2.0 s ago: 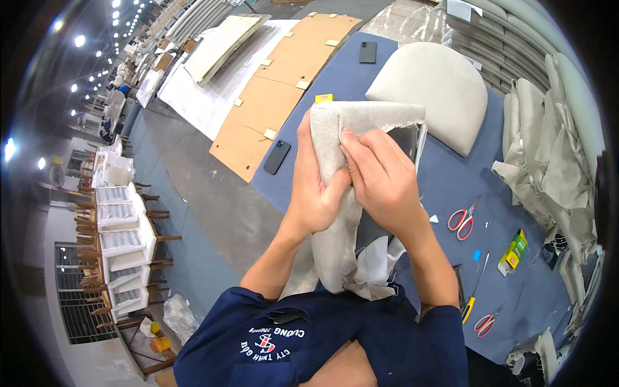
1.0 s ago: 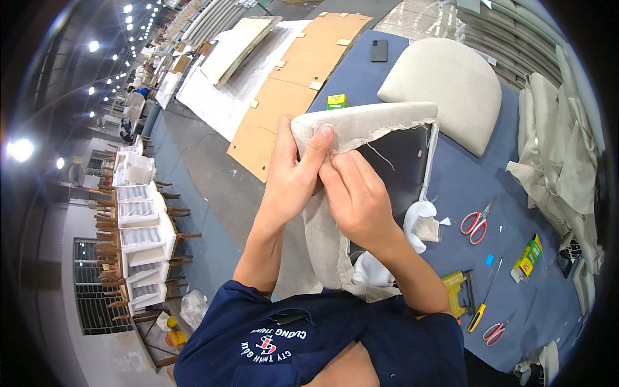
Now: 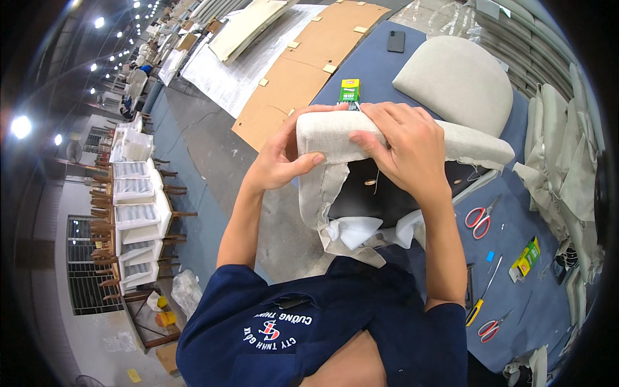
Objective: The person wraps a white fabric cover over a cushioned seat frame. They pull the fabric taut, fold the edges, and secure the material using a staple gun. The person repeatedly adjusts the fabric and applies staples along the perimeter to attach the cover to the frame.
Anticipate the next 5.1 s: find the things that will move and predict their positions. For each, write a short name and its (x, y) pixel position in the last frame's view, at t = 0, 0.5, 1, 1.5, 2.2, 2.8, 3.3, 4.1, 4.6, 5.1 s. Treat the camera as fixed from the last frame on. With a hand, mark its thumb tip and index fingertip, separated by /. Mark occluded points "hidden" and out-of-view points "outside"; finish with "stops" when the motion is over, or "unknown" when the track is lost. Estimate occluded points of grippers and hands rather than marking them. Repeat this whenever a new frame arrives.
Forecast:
seat cushion with loose white fabric cover and black underside: (382, 184) (386, 185) (404, 189) (409, 195) (405, 194) (404, 188) (397, 187) (398, 192) (396, 189) (391, 190)
left hand: (326, 159)/(330, 108) (360, 151)/(355, 101) (389, 143)/(388, 82) (419, 143)/(393, 77) (411, 145)/(381, 81) (407, 137)/(383, 80) (372, 131)/(369, 89) (352, 121)/(380, 116) (350, 117)/(378, 114) (338, 123)/(367, 112)
right hand: (351, 136)/(370, 114) (392, 128)/(401, 102) (402, 142)/(424, 134) (436, 135)/(446, 128) (419, 151)/(427, 136) (426, 146)/(430, 134) (386, 169)/(390, 154) (368, 172)/(371, 161) (364, 167)/(366, 163) (351, 172)/(362, 176)

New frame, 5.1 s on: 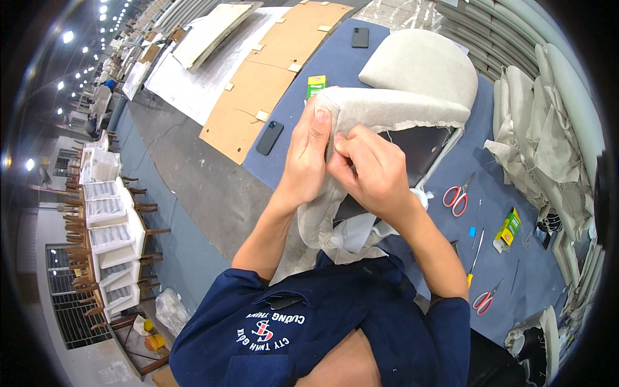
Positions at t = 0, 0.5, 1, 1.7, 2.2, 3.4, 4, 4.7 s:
seat cushion with loose white fabric cover and black underside: (375, 166) (377, 163) (376, 163) (381, 166) (372, 193) (356, 216) (355, 222) (357, 222)
yellow pneumatic staple gun: (454, 260) (454, 260) (454, 260) (441, 261) (449, 251) (391, 278) (395, 282) (397, 286)
left hand: (320, 105)/(344, 96) (336, 106)/(340, 107) (329, 107)/(330, 101) (344, 115)/(330, 56) (343, 164)/(343, 99) (327, 226)/(344, 187) (330, 232)/(347, 195) (335, 233)/(355, 201)
right hand: (334, 154)/(346, 155) (318, 149)/(330, 148) (313, 155)/(313, 137) (432, 268)/(454, 249) (429, 252)/(443, 232) (355, 277)/(385, 223) (357, 281)/(391, 224) (360, 283)/(389, 227)

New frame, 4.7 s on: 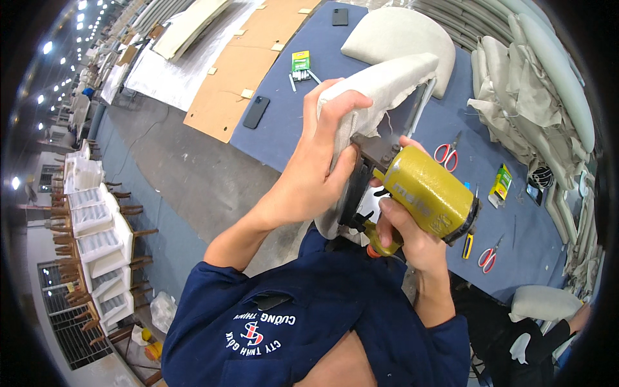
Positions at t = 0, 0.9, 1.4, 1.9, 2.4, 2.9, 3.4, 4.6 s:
seat cushion with loose white fabric cover and black underside: (369, 128) (325, 137) (341, 129) (406, 103) (400, 99) (370, 97) (368, 98) (376, 94)
yellow pneumatic staple gun: (421, 193) (450, 211) (442, 221) (463, 175) (404, 120) (372, 122) (367, 129) (352, 102)
left hand: (346, 150)/(367, 99) (262, 131)/(249, 99) (290, 111)/(273, 92) (361, 75)/(341, 44) (292, 20)/(331, 30) (302, 62)/(312, 75) (299, 59)/(305, 77) (311, 102)/(329, 55)
right hand: (380, 200)/(398, 141) (450, 216)/(452, 192) (441, 224)/(449, 203) (443, 176)/(455, 154) (364, 120)/(375, 92) (345, 132)/(351, 104) (346, 143)/(349, 110) (334, 130)/(338, 97)

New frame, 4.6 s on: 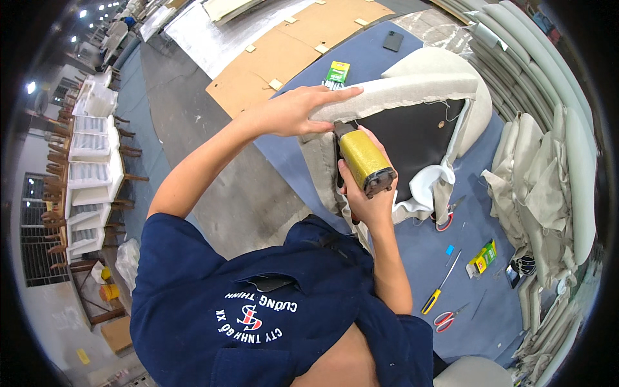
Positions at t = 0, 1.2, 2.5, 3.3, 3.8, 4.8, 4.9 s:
seat cushion with loose white fabric cover and black underside: (395, 145) (400, 144) (408, 148) (402, 149) (402, 164) (369, 189) (369, 189)
yellow pneumatic staple gun: (364, 162) (381, 182) (378, 190) (432, 260) (420, 259) stops
left hand: (329, 129)/(363, 88) (341, 145)/(353, 90) (350, 157)/(373, 99) (344, 124)/(357, 80) (328, 163)/(354, 114) (279, 186)/(283, 181) (277, 185)/(281, 181)
right hand: (341, 166)/(357, 134) (361, 185)/(383, 147) (365, 193)/(386, 150) (420, 266)/(441, 240) (500, 219)/(506, 212) (409, 261)/(418, 256) (410, 264)/(421, 259)

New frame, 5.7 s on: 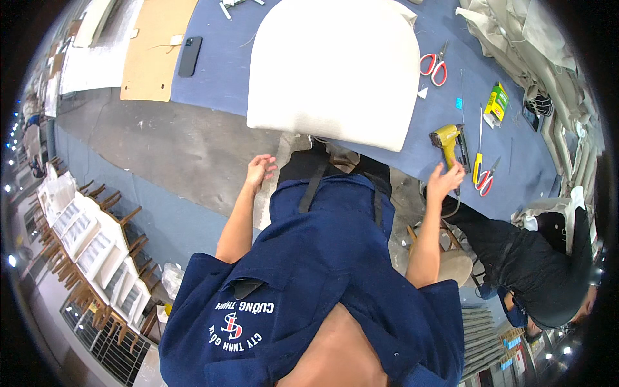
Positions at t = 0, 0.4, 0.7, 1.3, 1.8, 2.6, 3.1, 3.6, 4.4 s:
seat cushion with loose white fabric cover and black underside: (334, 73) (334, 74) (333, 73) (343, 52) (351, 11) (354, 18) (359, 22) (363, 6) outside
left hand: (267, 155)/(272, 152) (245, 125)/(259, 121) (236, 121)/(249, 121) (162, 58)/(195, 38) (149, 20)/(198, 7) (142, 58)/(171, 22) (145, 51)/(181, 21) (170, 7)/outside unknown
right hand: (443, 161)/(454, 156) (411, 141)/(403, 138) (418, 135)/(406, 132) (508, 131)/(491, 101) (525, 102)/(501, 71) (534, 124)/(515, 81) (527, 120)/(505, 78) (513, 81)/(518, 66) outside

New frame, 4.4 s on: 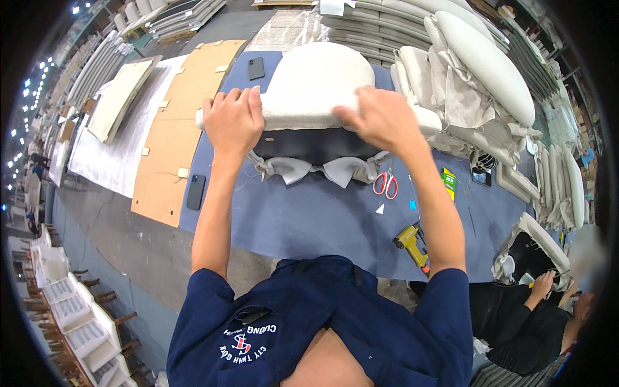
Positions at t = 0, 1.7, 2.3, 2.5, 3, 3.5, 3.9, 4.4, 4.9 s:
seat cushion with loose white fabric cover and black underside: (314, 134) (307, 207) (274, 199) (266, 203) (278, 174) (300, 149) (296, 137) (267, 193) (231, 178)
left hand: (254, 90)/(250, 96) (247, 104)/(308, 115) (202, 119)/(250, 116) (191, 130)/(237, 124) (203, 92)/(200, 81) (226, 102)/(235, 94) (241, 86)/(237, 85) (207, 220)/(201, 176) (164, 170)/(158, 163)
right hand: (332, 110)/(363, 102) (298, 213)/(320, 127) (279, 206)/(266, 143) (304, 252)/(292, 202) (268, 137)/(259, 106) (349, 146)/(359, 121) (344, 135)/(358, 113) (326, 190)/(332, 153) (256, 129)/(267, 94)

